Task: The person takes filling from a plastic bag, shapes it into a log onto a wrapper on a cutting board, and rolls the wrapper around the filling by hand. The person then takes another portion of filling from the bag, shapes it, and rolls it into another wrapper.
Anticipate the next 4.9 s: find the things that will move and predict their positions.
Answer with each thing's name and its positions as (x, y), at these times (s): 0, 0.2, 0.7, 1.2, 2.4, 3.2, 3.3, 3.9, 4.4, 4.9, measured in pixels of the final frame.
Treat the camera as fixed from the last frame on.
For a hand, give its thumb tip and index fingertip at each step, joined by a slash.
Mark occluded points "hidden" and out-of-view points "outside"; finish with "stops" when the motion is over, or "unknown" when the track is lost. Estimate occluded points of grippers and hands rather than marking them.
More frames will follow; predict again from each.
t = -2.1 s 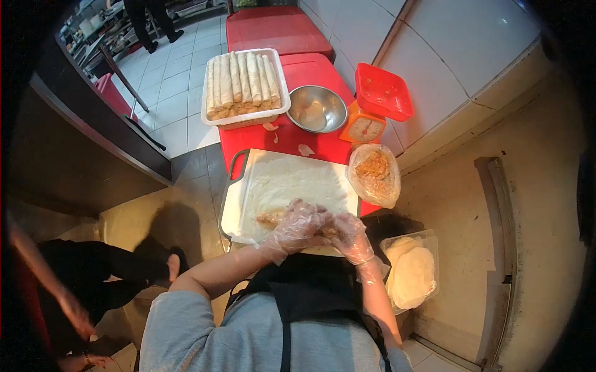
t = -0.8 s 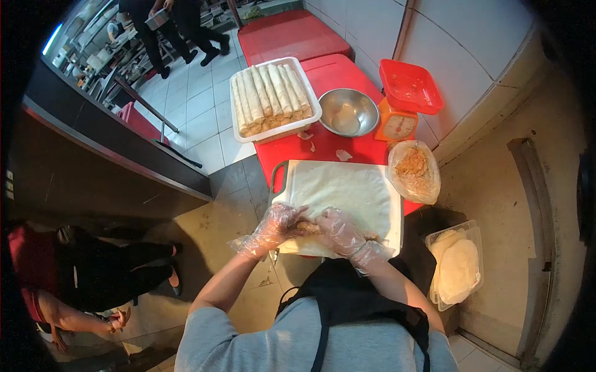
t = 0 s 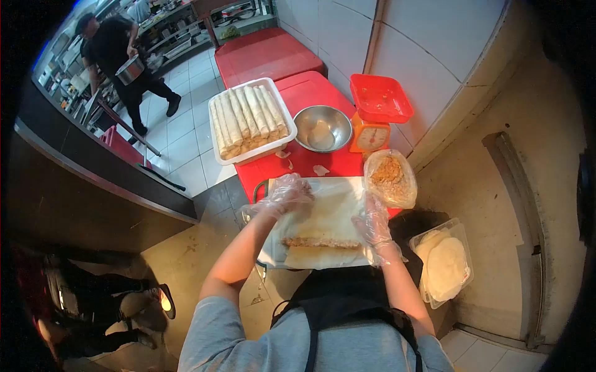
log of orange-brown filling: (321, 243) (321, 243) (321, 238) (311, 237) (316, 236) (331, 237) (333, 237) (325, 238) stops
left hand: (309, 200)/(306, 186) (312, 195)/(310, 190) (283, 217)/(275, 189) (298, 247)/(300, 234) (309, 246)/(311, 236) (334, 245)/(332, 235) (333, 246)/(332, 236) (352, 242)/(353, 227) (290, 244)/(291, 225) (279, 249)/(283, 226)
right hand: (355, 220)/(368, 192) (356, 219)/(368, 192) (363, 224)/(371, 199) (309, 249)/(309, 236) (318, 248)/(319, 238) (345, 243)/(344, 232) (347, 243)/(347, 231) (362, 243)/(362, 227) (360, 247)/(361, 225) (361, 249)/(363, 224)

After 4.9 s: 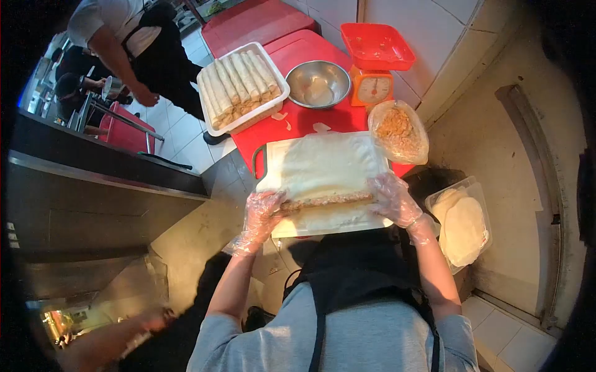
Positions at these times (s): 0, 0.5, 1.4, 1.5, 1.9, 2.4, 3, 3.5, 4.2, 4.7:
pale spring roll wrapper: (330, 180) (326, 179) (323, 168) (323, 167) (322, 171) (331, 171) (329, 172) (330, 171) (326, 176) (326, 175)
left hand: (284, 216)/(284, 192) (277, 225)/(272, 211) (322, 204)/(324, 182) (320, 199)/(322, 180) (318, 203)/(321, 183) (317, 157)/(315, 135) (316, 151)/(314, 147) (315, 149)/(314, 146) (318, 148)/(315, 145) (332, 181)/(336, 166)
right hand: (370, 211)/(370, 182) (357, 217)/(352, 213) (342, 175)/(341, 169) (337, 188)/(337, 183) (334, 198)/(335, 188) (311, 210)/(309, 193) (303, 206)/(299, 195) (298, 207)/(294, 196) (347, 195)/(346, 191) (355, 197)/(356, 192)

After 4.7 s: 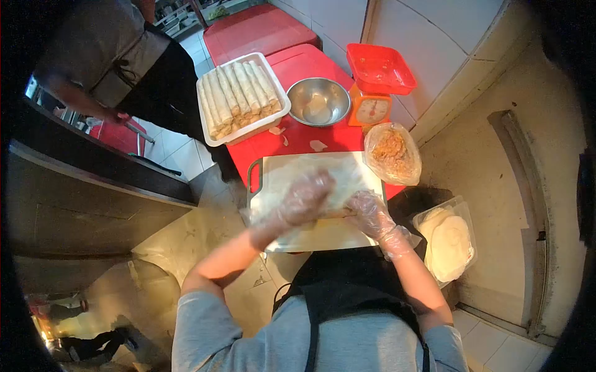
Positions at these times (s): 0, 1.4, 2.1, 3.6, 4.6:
left hand: (327, 199)/(333, 186) (304, 234)/(301, 225) (304, 247)/(307, 228) (328, 221)/(335, 197) (273, 154)/(278, 140)
right hand: (348, 215)/(350, 210) (325, 229)/(333, 222) (346, 238)/(350, 229) (339, 220)/(333, 193) (324, 145)/(314, 137)

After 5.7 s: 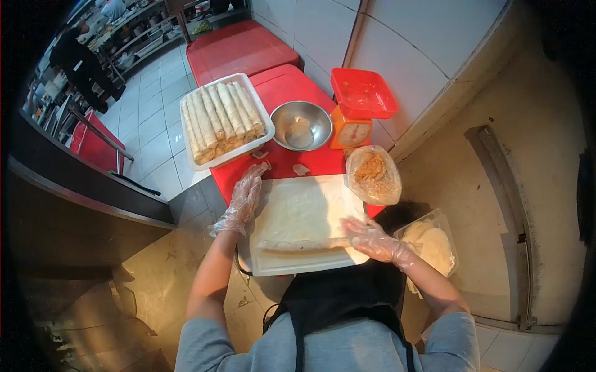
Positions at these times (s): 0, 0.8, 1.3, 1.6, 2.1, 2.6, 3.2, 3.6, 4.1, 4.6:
left hand: (260, 181)/(266, 169) (298, 246)/(296, 233) (262, 246)/(262, 232) (294, 251)/(298, 239) (288, 246)/(290, 237) (303, 246)/(305, 236) (284, 237)/(286, 227) (294, 241)/(295, 228) (274, 239)/(275, 229) (273, 240)/(274, 230)
right hand: (354, 245)/(345, 228) (324, 252)/(320, 233) (286, 249)/(278, 236) (329, 249)/(322, 240) (301, 248)/(294, 234) (333, 245)/(328, 237) (299, 239)/(294, 226) (349, 233)/(345, 222) (336, 229)/(332, 222) (332, 236)/(329, 225)

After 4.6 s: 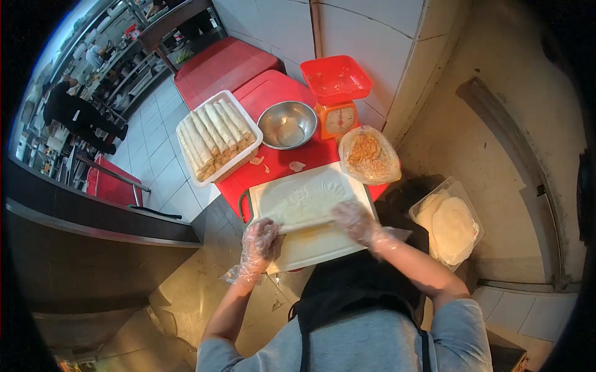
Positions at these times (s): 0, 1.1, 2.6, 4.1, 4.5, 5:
pale spring roll wrapper: (305, 208) (314, 205) (305, 208) (305, 195) (307, 185) (301, 183)
left hand: (279, 237)/(277, 227) (293, 227)/(294, 218) (315, 244)/(309, 220) (313, 204)/(307, 186) (313, 198)/(308, 175) (283, 197)/(274, 174)
right hand: (338, 224)/(335, 214) (349, 217)/(344, 206) (342, 234)/(336, 215) (316, 192)/(312, 188) (320, 184)/(315, 181) (334, 185)/(323, 172)

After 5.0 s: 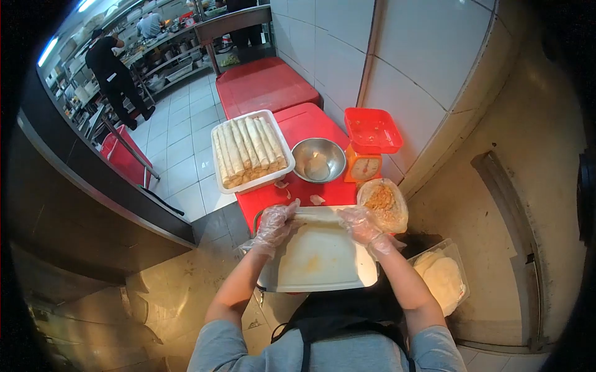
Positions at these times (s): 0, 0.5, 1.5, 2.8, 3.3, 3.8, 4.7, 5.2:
pale spring roll wrapper: (319, 216) (321, 226) (310, 228) (361, 230) (364, 228) (363, 228) (370, 229) (370, 232)
left hand: (300, 224)/(298, 201) (272, 220)/(269, 208) (305, 221)/(308, 223) (371, 233)/(367, 201) (372, 229)/(370, 195) (370, 232)/(370, 196) (382, 238)/(381, 196) (380, 233)/(383, 195)
right hand: (347, 225)/(339, 211) (344, 236)/(343, 211) (311, 232)/(305, 217) (361, 239)/(365, 228) (369, 237)/(368, 226) (375, 238)/(369, 227) (379, 239)/(372, 236) (375, 242)/(367, 233)

